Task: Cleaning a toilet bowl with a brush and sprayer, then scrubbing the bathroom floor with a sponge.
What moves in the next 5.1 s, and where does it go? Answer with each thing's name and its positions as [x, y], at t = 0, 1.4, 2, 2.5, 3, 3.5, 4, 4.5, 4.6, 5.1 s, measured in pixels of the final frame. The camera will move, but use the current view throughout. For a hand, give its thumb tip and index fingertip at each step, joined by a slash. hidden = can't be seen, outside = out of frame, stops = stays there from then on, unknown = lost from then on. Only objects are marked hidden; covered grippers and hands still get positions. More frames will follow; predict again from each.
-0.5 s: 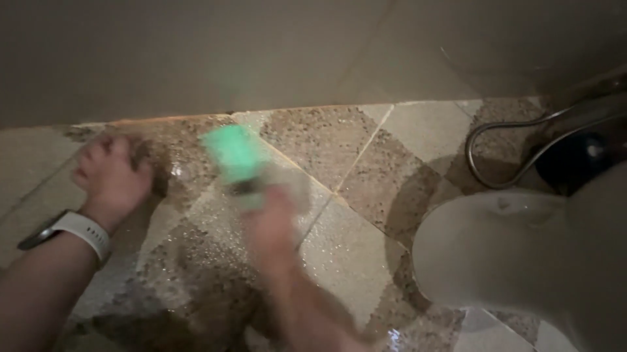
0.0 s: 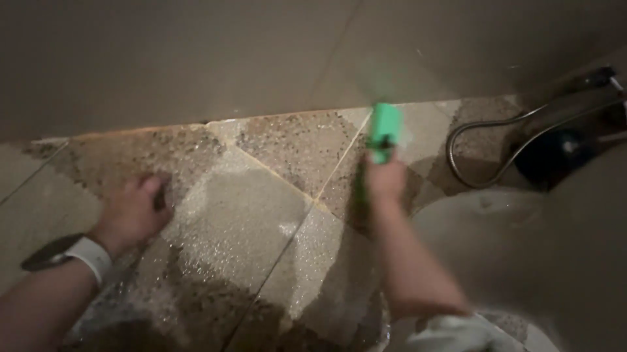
green scrub brush: [382, 150] [428, 166] [408, 190] [411, 264] [402, 264] [430, 311] [480, 256] [409, 255] [411, 282] [473, 316]
left hand: [176, 209]/[170, 171] [173, 220]/[161, 183] [171, 214]/[165, 177] [180, 202]/[168, 168] [182, 215]/[171, 178] [175, 209]/[168, 168] [172, 212]/[166, 182] [215, 196]/[224, 164] [248, 199]/[265, 167] [343, 221]/[368, 187]
right hand: [364, 154]/[381, 147] [415, 157]/[437, 167] [396, 185]/[425, 192] [391, 290]/[416, 260] [385, 290]/[406, 260] [422, 332]/[423, 292] [433, 275]/[473, 253] [395, 275]/[418, 239] [393, 306]/[417, 272] [505, 311]/[479, 294]

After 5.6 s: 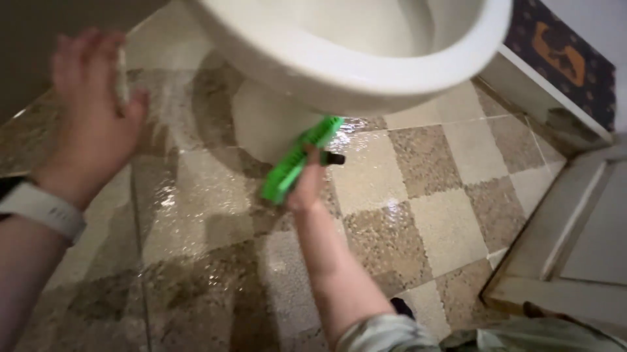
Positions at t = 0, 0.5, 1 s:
green scrub brush: [302, 160] [293, 173] [326, 146]
left hand: [138, 90]/[116, 39] outside [173, 21]/outside
right hand: [305, 148]/[309, 141] [296, 165]/[316, 164] [334, 122]/[324, 124]

